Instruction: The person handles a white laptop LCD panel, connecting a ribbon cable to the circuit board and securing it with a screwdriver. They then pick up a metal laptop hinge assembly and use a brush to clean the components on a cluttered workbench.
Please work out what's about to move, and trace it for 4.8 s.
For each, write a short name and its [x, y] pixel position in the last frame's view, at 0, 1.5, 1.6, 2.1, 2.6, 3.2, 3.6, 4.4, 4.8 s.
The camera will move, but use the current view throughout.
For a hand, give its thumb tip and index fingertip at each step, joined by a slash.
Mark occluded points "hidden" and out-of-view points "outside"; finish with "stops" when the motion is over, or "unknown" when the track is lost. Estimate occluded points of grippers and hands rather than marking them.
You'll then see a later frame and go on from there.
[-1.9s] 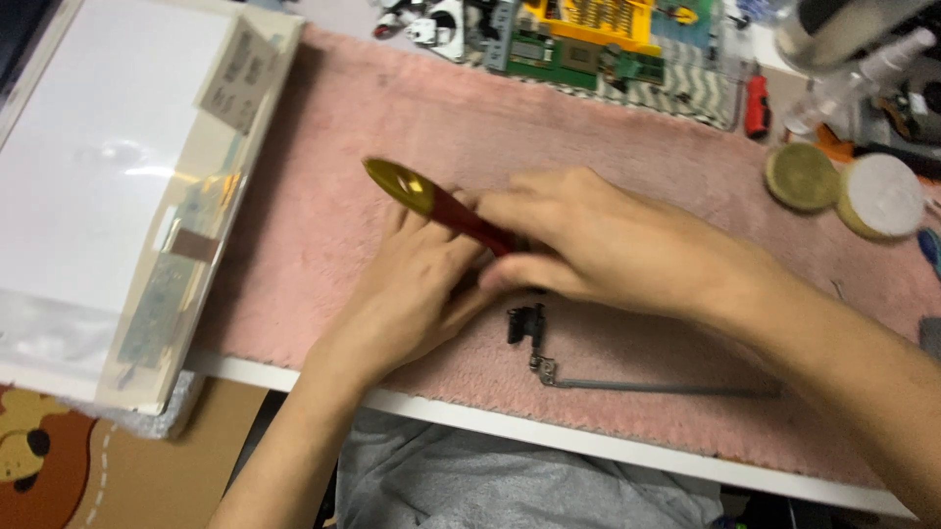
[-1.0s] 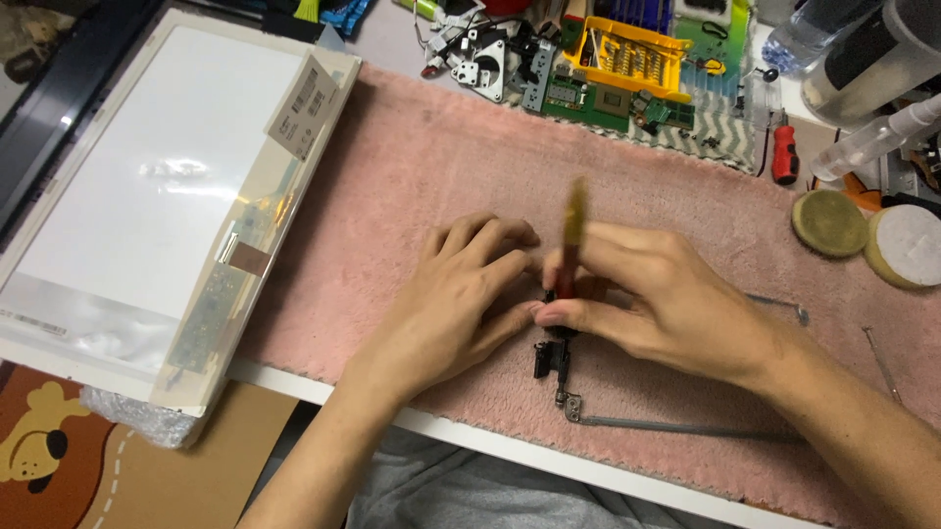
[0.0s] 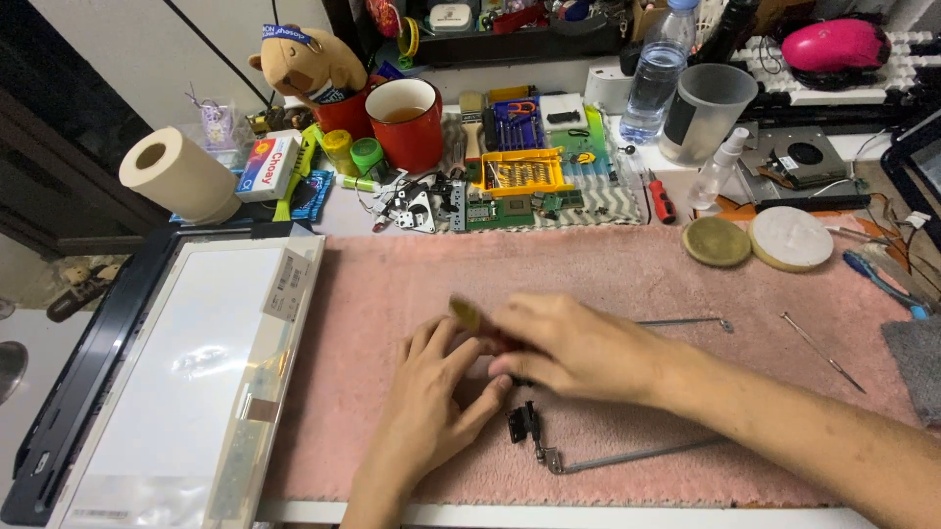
red and yellow handled brush: [485, 329] [459, 434] [464, 414] [500, 392] [533, 374] [589, 379] [606, 400] [609, 475] [618, 398]
metal laptop hinge with long arm: [650, 323] [570, 326] stops
metal laptop hinge with long arm: [585, 466] hidden [549, 455] [548, 455] [572, 469] [578, 471] [572, 472] [527, 428] [574, 467]
left hand: [505, 385]/[492, 352] [511, 463]/[487, 401] [506, 457]/[475, 378] [512, 450]/[502, 415] [516, 451]/[509, 411] [519, 452]/[509, 417] [518, 451]/[507, 420] [510, 455]/[497, 426] [507, 459]/[498, 420]
right hand: [493, 377]/[500, 356] [496, 455]/[491, 439] [494, 446]/[488, 426] [492, 439]/[508, 420] [507, 425]/[510, 408] [538, 414]/[541, 416] [549, 438]/[553, 441] [552, 478]/[551, 475] [552, 430]/[558, 436]

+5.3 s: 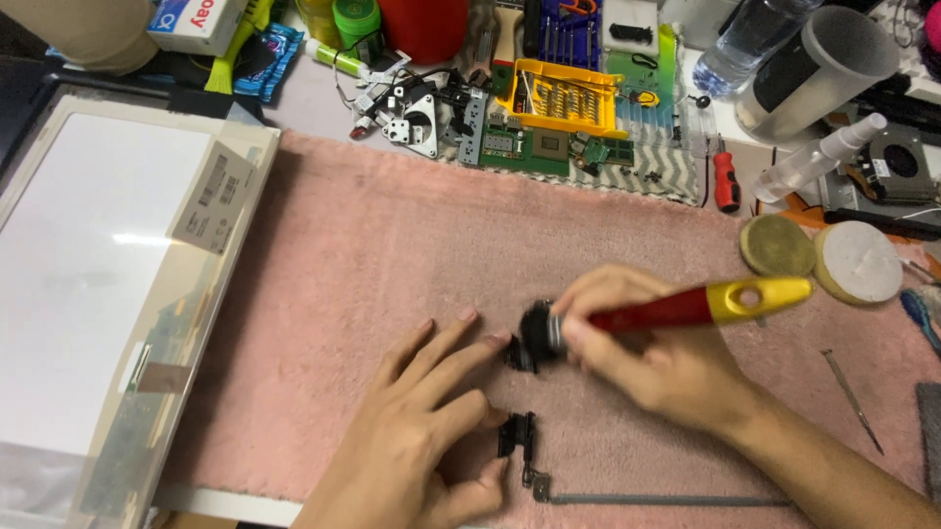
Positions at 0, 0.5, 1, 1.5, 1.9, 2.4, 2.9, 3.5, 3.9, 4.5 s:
red and yellow handled brush: [659, 312] [651, 239] [867, 275] [895, 285] [705, 353] [774, 300] [659, 351] [669, 318] [665, 332] [655, 391]
metal laptop hinge with long arm: [518, 353] [535, 337] [564, 305] [602, 319] [543, 287] [581, 399] [571, 398] [572, 392] [569, 389] [596, 383]
left hand: [508, 468]/[495, 432] [511, 421]/[516, 346] [522, 366]/[511, 331] [532, 312]/[545, 302] [532, 310]/[544, 286] [523, 367]/[535, 301] [522, 355]/[524, 315] [523, 355]/[520, 318] [524, 355]/[518, 316] [512, 419]/[504, 368]
right hand: [571, 335]/[568, 343] [573, 268]/[580, 279] [768, 278]/[764, 281] [806, 284]/[790, 284] [614, 320]/[611, 307] [662, 318]/[644, 304] [571, 358]/[566, 360] [577, 339]/[568, 340] [578, 347]/[565, 351] [672, 406]/[644, 376]

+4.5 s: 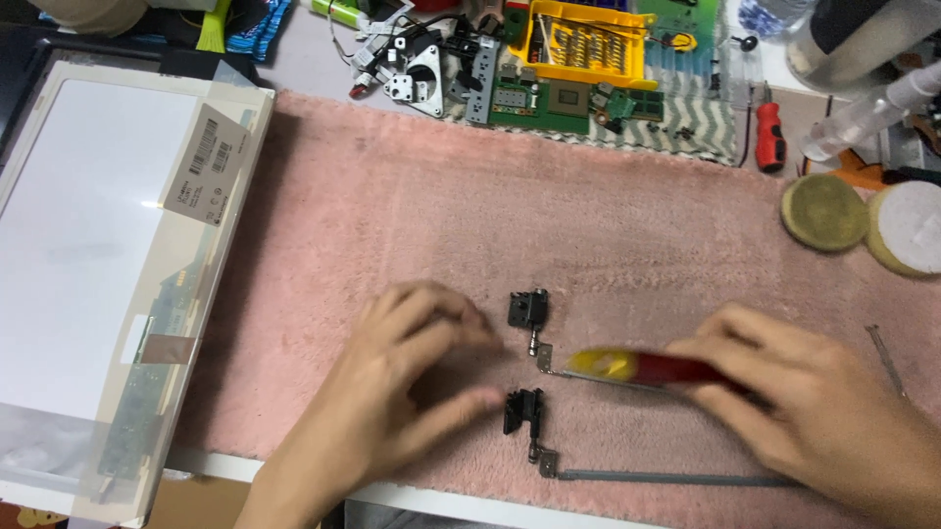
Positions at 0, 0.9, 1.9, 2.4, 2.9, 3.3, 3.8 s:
red and yellow handled brush: [669, 370] [687, 420] [656, 421] [671, 440] [603, 377] [462, 435] [501, 499]
metal laptop hinge with long arm: [591, 475] [614, 447] [530, 412] [593, 467] [564, 450] hidden hidden
left hand: [507, 402]/[502, 348] [536, 421]/[516, 411] [528, 440]/[515, 424] [522, 467]/[506, 402] [518, 444]/[502, 391] [510, 442]/[483, 408] [500, 434]/[471, 413]
right hand: [686, 387]/[658, 355] [665, 453]/[653, 426] [675, 436]/[648, 407] [667, 455]/[643, 435] [521, 428]/[525, 396] [494, 462]/[494, 438] [507, 486]/[516, 479]

